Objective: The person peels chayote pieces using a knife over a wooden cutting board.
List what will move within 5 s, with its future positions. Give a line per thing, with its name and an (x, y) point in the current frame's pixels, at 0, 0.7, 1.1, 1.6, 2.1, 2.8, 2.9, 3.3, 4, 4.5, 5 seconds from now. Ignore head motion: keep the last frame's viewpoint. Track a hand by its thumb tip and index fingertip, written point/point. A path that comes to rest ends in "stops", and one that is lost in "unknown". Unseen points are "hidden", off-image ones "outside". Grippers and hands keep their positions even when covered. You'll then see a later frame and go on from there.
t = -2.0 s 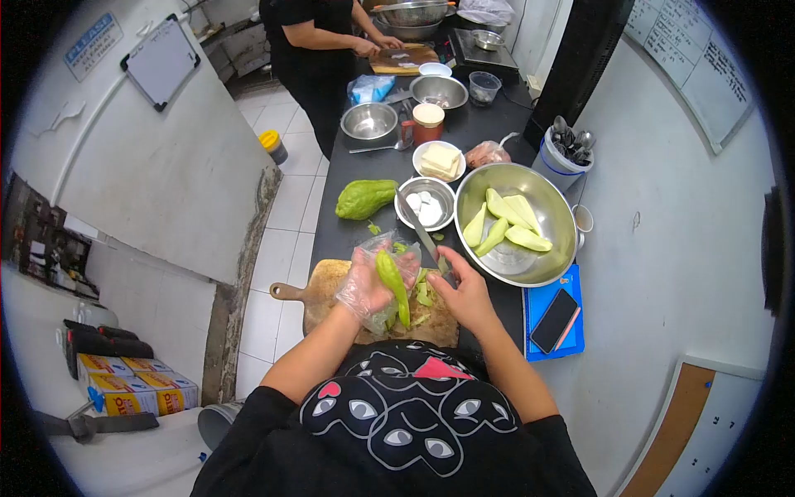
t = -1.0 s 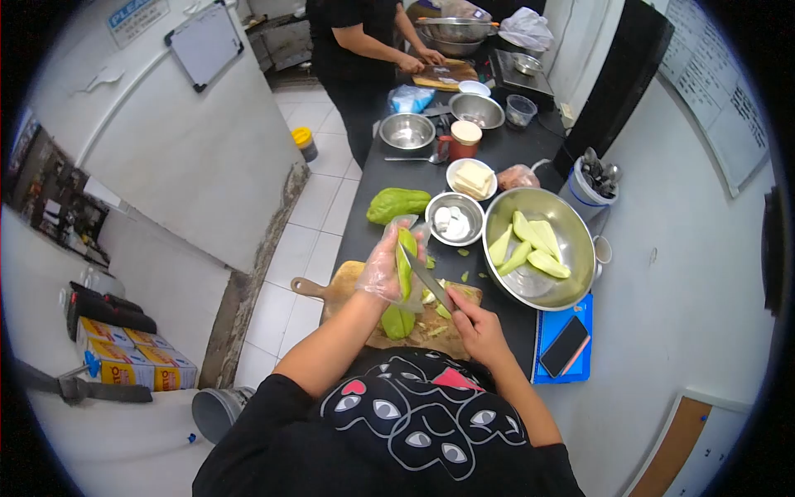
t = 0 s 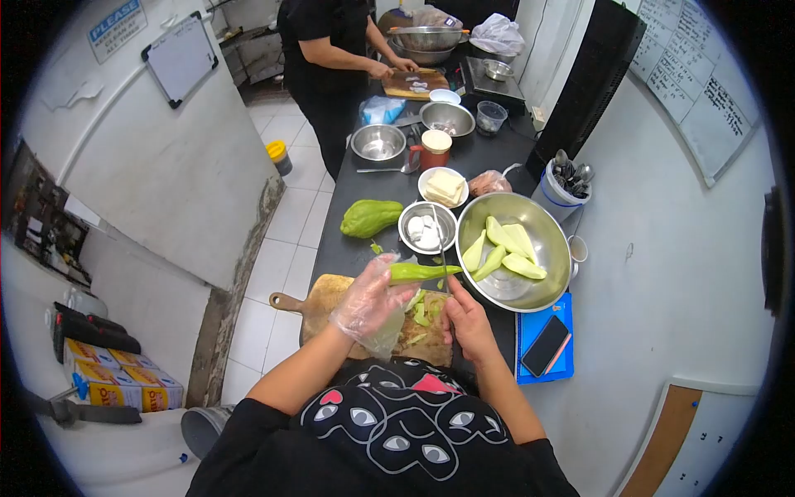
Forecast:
kitchen knife with black handle: (443, 263) (450, 284) (446, 288) (431, 293) (417, 297) (404, 296) (403, 294) (427, 268) (401, 299) stops
long green chayote wedge: (419, 271) (422, 283) (414, 291) (416, 281) (393, 245) (405, 261) (404, 259) (421, 285) (398, 258) (405, 261) (411, 268)
left hand: (388, 270)/(397, 258) (394, 296)/(401, 277) (369, 271)/(411, 278) (404, 279)/(423, 272) (408, 267)/(395, 230) (407, 280)/(406, 262) (404, 278)/(405, 259) (418, 284)/(425, 274) (405, 276)/(394, 241) (409, 288)/(403, 252) (410, 287)/(405, 257)
right hand: (445, 301)/(445, 277) (462, 295)/(436, 295) (461, 293)/(442, 315) (447, 299)/(445, 275) (428, 322)/(434, 291) (417, 323)/(427, 285) (415, 321)/(426, 281) (435, 299)/(439, 268) (423, 328)/(423, 295) (422, 324)/(423, 290) (420, 322)/(423, 288)

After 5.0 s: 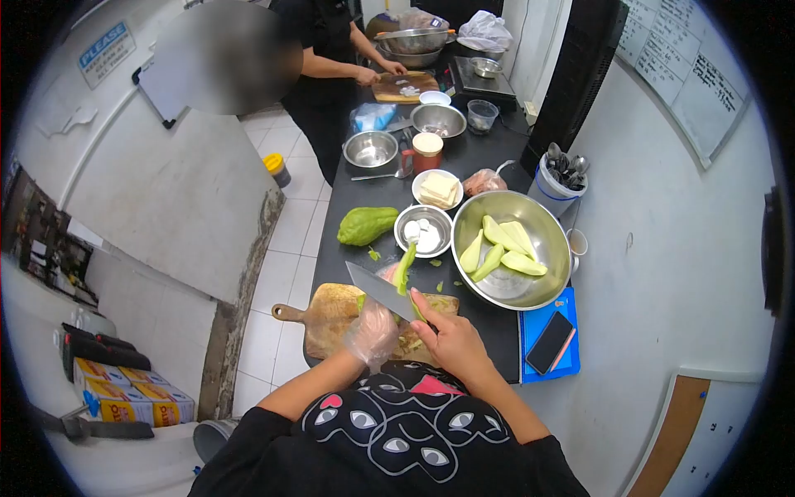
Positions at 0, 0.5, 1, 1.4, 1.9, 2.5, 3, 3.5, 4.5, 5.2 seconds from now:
kitchen knife with black handle: (395, 301) (403, 278) (423, 301) (434, 336) (400, 291) (424, 272) (405, 307) (398, 319) (408, 324) (407, 323)
long green chayote wedge: (402, 273) (413, 296) (411, 302) (395, 305) (382, 284) (384, 287) (363, 269) (360, 266) (363, 272) (365, 270)
left hand: (402, 293)/(396, 263) (412, 310)/(410, 284) (399, 305)/(403, 308) (391, 301)/(401, 302) (375, 265)/(392, 268) (357, 262)/(389, 258) (340, 236)/(362, 238) (329, 229)/(351, 234) (334, 232)/(361, 245) (336, 233)/(363, 241)
right hand: (414, 327)/(415, 293) (417, 308)/(424, 273) (431, 301)/(419, 292) (425, 317)/(418, 332) (397, 321)/(407, 281) (420, 294)/(430, 280) (423, 335)/(423, 301) (417, 342)/(418, 311) (423, 346)/(422, 317) (426, 345)/(425, 318)

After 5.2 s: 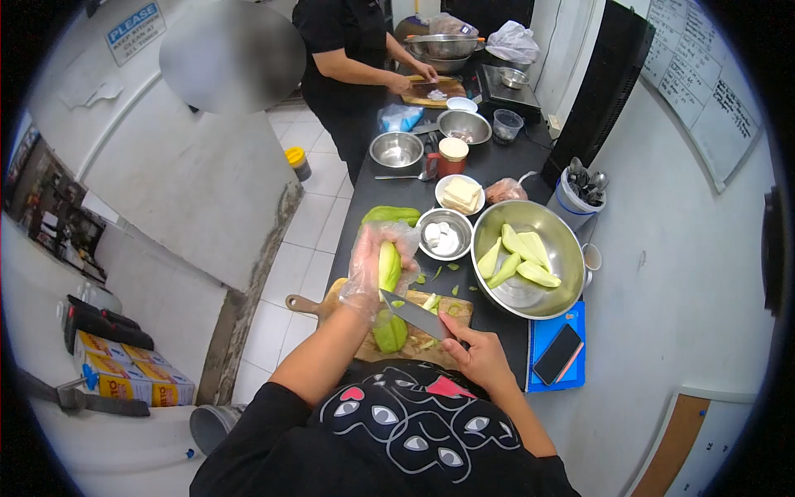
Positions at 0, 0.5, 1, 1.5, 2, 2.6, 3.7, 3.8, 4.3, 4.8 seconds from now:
kitchen knife with black handle: (426, 321) (431, 322) (436, 314) (436, 306) (432, 306) (437, 318) (440, 315) (440, 313) (447, 300) (440, 313)
long green chayote wedge: (389, 266) (394, 269) (396, 278) (398, 284) (398, 284) (396, 280) (403, 296) (404, 301) (417, 280) (406, 290)
left hand: (363, 227)/(390, 237) (370, 225)/(400, 242) (373, 233)/(400, 247) (369, 240)/(395, 252) (378, 238)/(401, 252) (378, 236)/(399, 253) (394, 243)/(415, 266) (393, 244)/(414, 265) (391, 247)/(428, 248) (404, 262)/(418, 266)
right hand: (443, 344)/(443, 317) (444, 345)/(448, 315) (443, 338)/(452, 307) (442, 329)/(450, 300) (444, 329)/(444, 305) (448, 340)/(452, 311) (450, 336)/(453, 309) (450, 333)/(454, 308) (456, 324)/(456, 304) (450, 334)/(455, 311)

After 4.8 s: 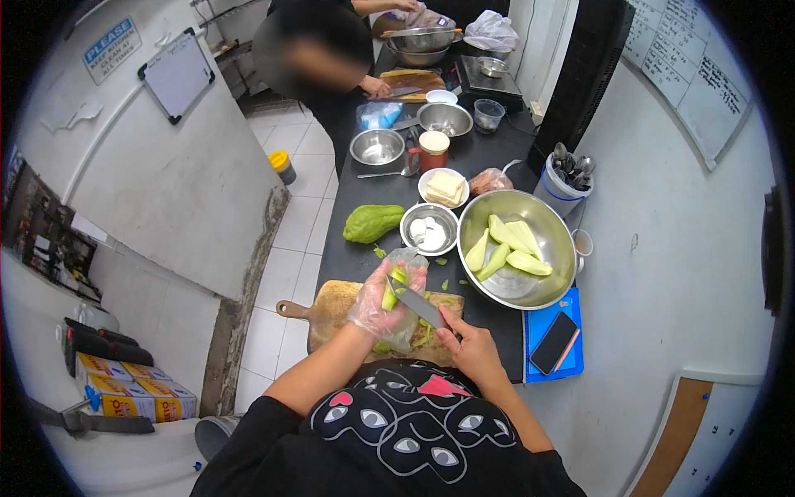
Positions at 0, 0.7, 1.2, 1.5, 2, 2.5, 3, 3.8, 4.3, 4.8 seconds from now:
kitchen knife with black handle: (427, 311) (430, 308) (427, 313) (426, 312) (436, 327) (432, 331) (435, 333) (426, 332) stops
long green chayote wedge: (393, 290) (396, 300) (392, 304) (390, 307) (389, 309) (387, 325) (399, 325) (392, 327) (389, 327) (385, 329)
left hand: (388, 261)/(402, 264) (392, 268)/(417, 268) (393, 273)/(411, 273) (392, 281)/(410, 280) (385, 298)/(396, 296) (396, 305)/(397, 325) (403, 311)/(404, 311) (402, 313)/(405, 323) (401, 311)/(405, 325) (394, 314)/(400, 324)
right hand: (439, 332)/(443, 308) (440, 331)/(445, 304) (435, 332)/(439, 308) (436, 329)/(438, 309) (447, 325)/(427, 337) (439, 335)/(439, 349) (435, 333)/(436, 342) (431, 329)/(421, 340) (429, 327)/(429, 346) (422, 327)/(418, 334)

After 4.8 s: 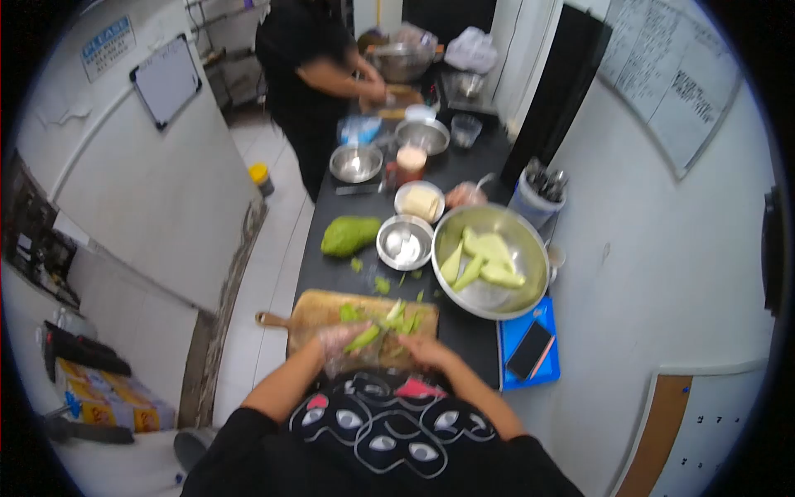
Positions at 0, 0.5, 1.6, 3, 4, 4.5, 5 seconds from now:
kitchen knife with black handle: (400, 335) (405, 311) (389, 319) (400, 313) (396, 311) (404, 303) (396, 312)
long green chayote wedge: (363, 338) (346, 297) (348, 266) (362, 292) (366, 300) stops
left hand: (371, 323)/(377, 333) (329, 270)/(349, 273) (333, 238)/(343, 239) (353, 255)/(366, 259) (356, 267)/(372, 268) stops
right hand: (398, 336)/(395, 344) (414, 327)/(414, 310) (403, 342)/(407, 310) (409, 334)/(415, 308) (406, 325)/(404, 309) (415, 324)/(416, 306) (408, 334)/(413, 312)

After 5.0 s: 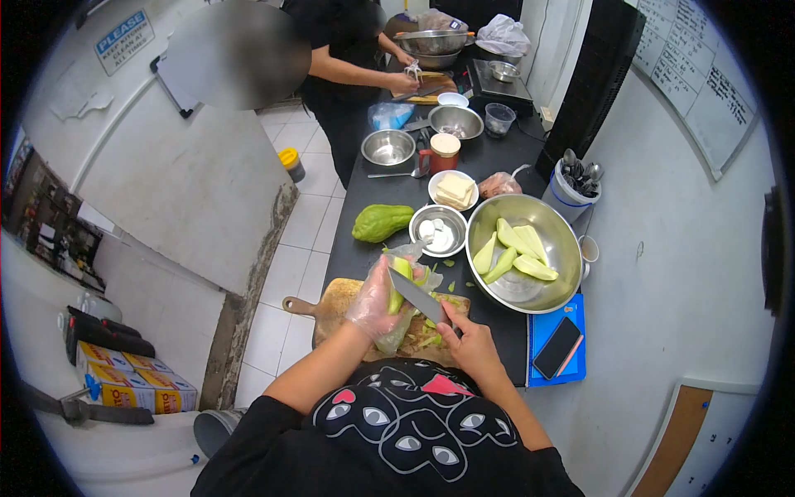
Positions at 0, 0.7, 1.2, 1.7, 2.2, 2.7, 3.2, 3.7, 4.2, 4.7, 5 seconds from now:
kitchen knife with black handle: (427, 304) (436, 305) (433, 303) (426, 304) (435, 320) (426, 319) (437, 316) (438, 309) (430, 316) stops
long green chayote wedge: (399, 286) (403, 286) (402, 286) (398, 292) (394, 306) (399, 295) (401, 296) (393, 291) (402, 279) (398, 281) (396, 280)
left hand: (384, 255)/(410, 261) (383, 254)/(411, 256) (386, 257)/(414, 260) (389, 269)/(409, 270) (389, 279)/(405, 289) (390, 268)/(407, 271) (389, 269)/(409, 278) (373, 264)/(402, 271) (388, 254)/(406, 257) (384, 259)/(404, 260) (376, 262)/(399, 262)
right hand: (438, 327)/(444, 305) (443, 326)/(450, 300) (443, 322)/(447, 301) (439, 322)/(435, 311) (444, 330)/(435, 334) (433, 338)/(441, 318) (443, 325)/(438, 321) (446, 325)/(447, 314) stops

